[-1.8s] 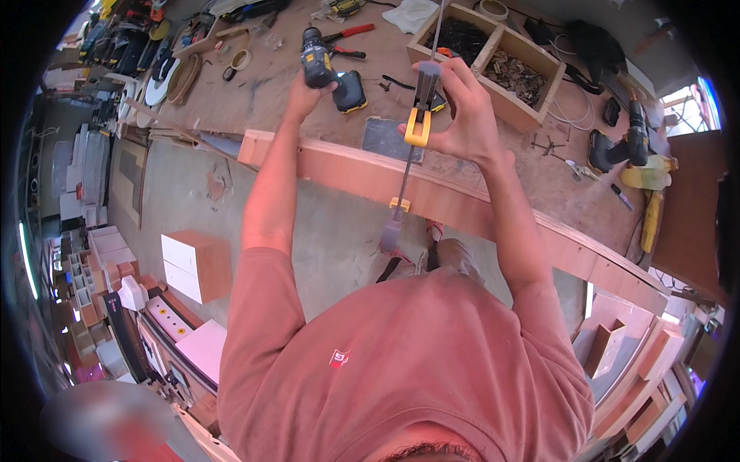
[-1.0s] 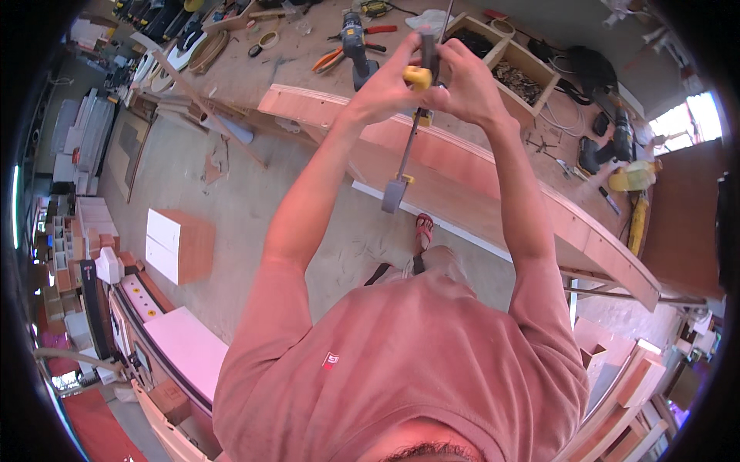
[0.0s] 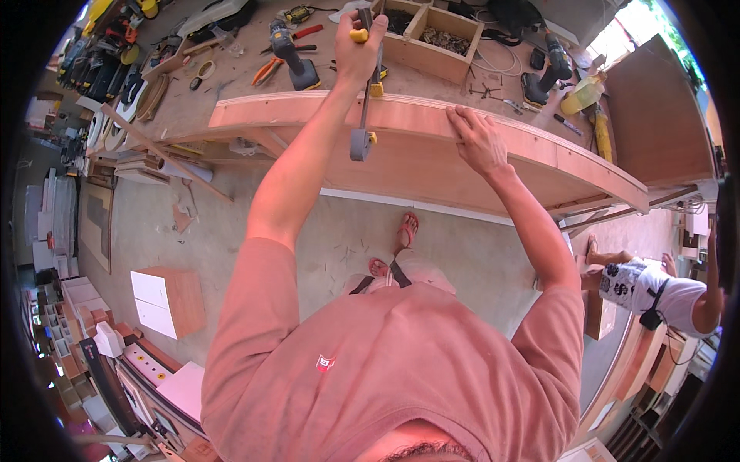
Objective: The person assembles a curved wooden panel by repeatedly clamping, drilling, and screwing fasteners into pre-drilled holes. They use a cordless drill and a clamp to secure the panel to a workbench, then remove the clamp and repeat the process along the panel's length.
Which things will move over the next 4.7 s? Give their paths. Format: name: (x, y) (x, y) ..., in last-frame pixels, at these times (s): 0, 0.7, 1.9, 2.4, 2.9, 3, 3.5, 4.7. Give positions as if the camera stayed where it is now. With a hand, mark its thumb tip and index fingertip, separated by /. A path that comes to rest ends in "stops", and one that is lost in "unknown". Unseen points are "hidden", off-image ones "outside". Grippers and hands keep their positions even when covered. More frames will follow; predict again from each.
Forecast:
grey and yellow bar clamp: (370, 75) (385, 82) (386, 90) (387, 87) stops
left hand: (379, 17)/(367, 10) (386, 15)/(391, 12) (402, 7)/(395, 21) (386, 7)/(398, 21) (385, 3)/(400, 22) (384, 3)/(399, 23) outside/(391, 18) (385, 8)/(386, 14)

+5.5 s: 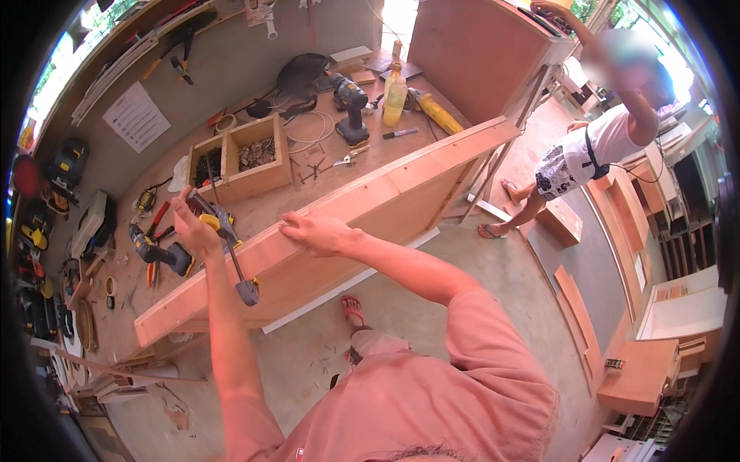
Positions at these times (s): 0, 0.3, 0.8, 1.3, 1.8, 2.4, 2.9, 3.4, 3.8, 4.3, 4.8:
left hand: (171, 200)/(191, 188) (161, 191)/(188, 182) (179, 178)/(197, 180) (172, 182)/(195, 180) (176, 184)/(195, 187) (172, 186)/(193, 183) (185, 194)/(188, 194) (246, 281)/(221, 256) (199, 314)/(171, 292) (230, 326)/(212, 310) (177, 238)/(159, 242)
right hand: (310, 246)/(285, 230) (309, 242)/(283, 224) (313, 242)/(283, 224) (294, 247)/(256, 240) (294, 250)/(255, 244) (295, 249)/(256, 243) (298, 237)/(259, 232) (299, 237)/(258, 231) (303, 242)/(262, 234) (306, 248)/(264, 241) (304, 262)/(266, 238)

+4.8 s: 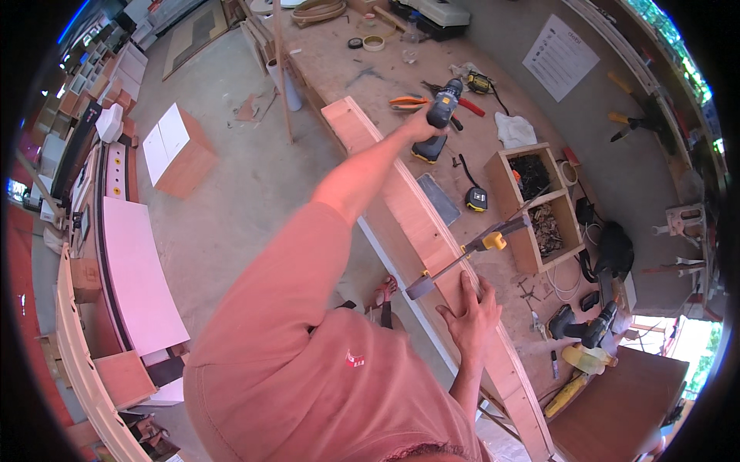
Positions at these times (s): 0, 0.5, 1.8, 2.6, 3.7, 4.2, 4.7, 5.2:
grey and yellow cordless drill: (437, 120) (424, 93) (299, 329) (348, 311) (372, 309) (376, 309) (364, 295) (377, 307)
small dark screw: hidden hidden (347, 303) (416, 275) (435, 252) (403, 240) stops
left hand: (447, 135)/(436, 108) (431, 79)/(432, 68) (301, 341)/(302, 312) (353, 321)/(356, 293) (374, 304)/(376, 270) (378, 305)/(380, 269) (372, 297)/(376, 264) (378, 298)/(381, 265)
right hand: (442, 311)/(467, 274) (487, 305)/(502, 294) (352, 296)/(353, 287) (422, 281)/(410, 275) (438, 266)/(435, 247) (431, 275)/(425, 252) (451, 288)/(477, 266) (452, 301)/(493, 282)

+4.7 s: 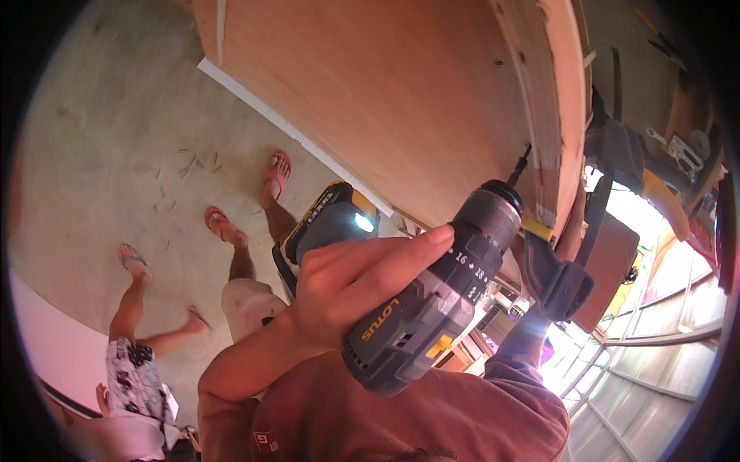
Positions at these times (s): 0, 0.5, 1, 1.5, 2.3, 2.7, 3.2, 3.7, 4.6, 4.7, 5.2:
grey and yellow cordless drill: (405, 289) (452, 304) (438, 269) (349, 236) hidden hidden hidden hidden hidden hidden hidden
grey and yellow bar clamp: (607, 191) (607, 191) (607, 191) (607, 191) (607, 191) (607, 191) (607, 191) (607, 191) (622, 167) stops
large wooden panel: (405, 98) (405, 98) (405, 98) (405, 98) (405, 98) (405, 98) (405, 98) (458, 207) (453, 175) stops
small dark screw: (528, 150) (554, 163) hidden hidden hidden hidden hidden hidden hidden hidden hidden
left hand: (434, 294)/(449, 227) (464, 302)/(491, 246) (467, 287)/(460, 198) (384, 261)/(352, 184) unknown
right hand: (587, 251)/(590, 190) (547, 239)/(577, 194) (532, 223)/(572, 176) (505, 236)/(553, 178) (500, 239)/(553, 192) (497, 260)/(540, 225) (512, 277)/(540, 269) (526, 271)/(517, 269) (526, 254)/(512, 253) stops

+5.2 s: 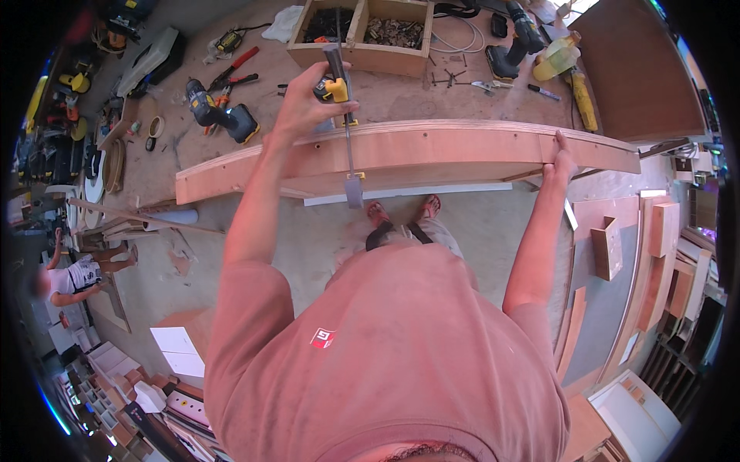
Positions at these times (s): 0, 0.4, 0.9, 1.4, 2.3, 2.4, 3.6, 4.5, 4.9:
grey and yellow bar clamp: (342, 99) (354, 101) (369, 82) (387, 67) (451, 107) (452, 107) (468, 88) (474, 75) (480, 71)
large wooden panel: (416, 156) (423, 159) (411, 185) (456, 166) (456, 166) (456, 166) (469, 156) (481, 143) (488, 137)
left hand: (353, 106)/(347, 65) (366, 92)/(351, 56) (369, 52)/(367, 28) (400, 39)/(393, 11) (458, 100)/(445, 60) (464, 103)/(450, 60) (484, 81)/(438, 48) (427, 43)/(430, 55) (431, 35)/(437, 49)
right hand: (555, 129)/(559, 138) (551, 120)/(560, 145) (552, 178)/(547, 174) (444, 305)/(439, 305) (488, 244)/(487, 242) (503, 227)/(501, 226) (553, 142)/(549, 150) stops

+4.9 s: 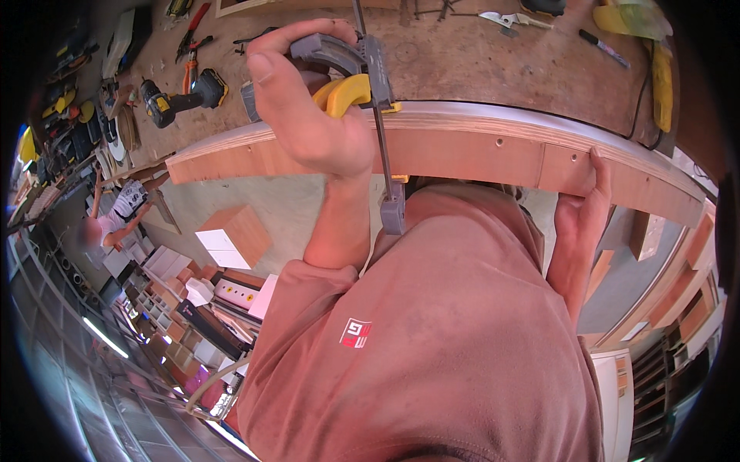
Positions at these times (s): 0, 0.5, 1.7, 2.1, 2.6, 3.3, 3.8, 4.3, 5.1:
grey and yellow bar clamp: (368, 95) (371, 96) (340, 74) hidden hidden hidden hidden hidden (381, 52)
large wooden panel: (445, 150) (450, 149) (353, 161) (298, 206) stops
left hand: (242, 63)/(319, 28) (232, 65)/(311, 34) (324, 56)/(364, 35) outside/(361, 32) outside/(362, 27) outside/(348, 30) outside/(335, 34) outside/(339, 33) outside/(319, 8)
right hand: (596, 150)/(590, 147) (596, 150)/(589, 146) (609, 154)/(598, 142) (573, 213)/(568, 198) (327, 138)/outside (312, 100)/(324, 13) (313, 115)/(318, 16) (334, 120)/(340, 6) (278, 108)/(312, 18)

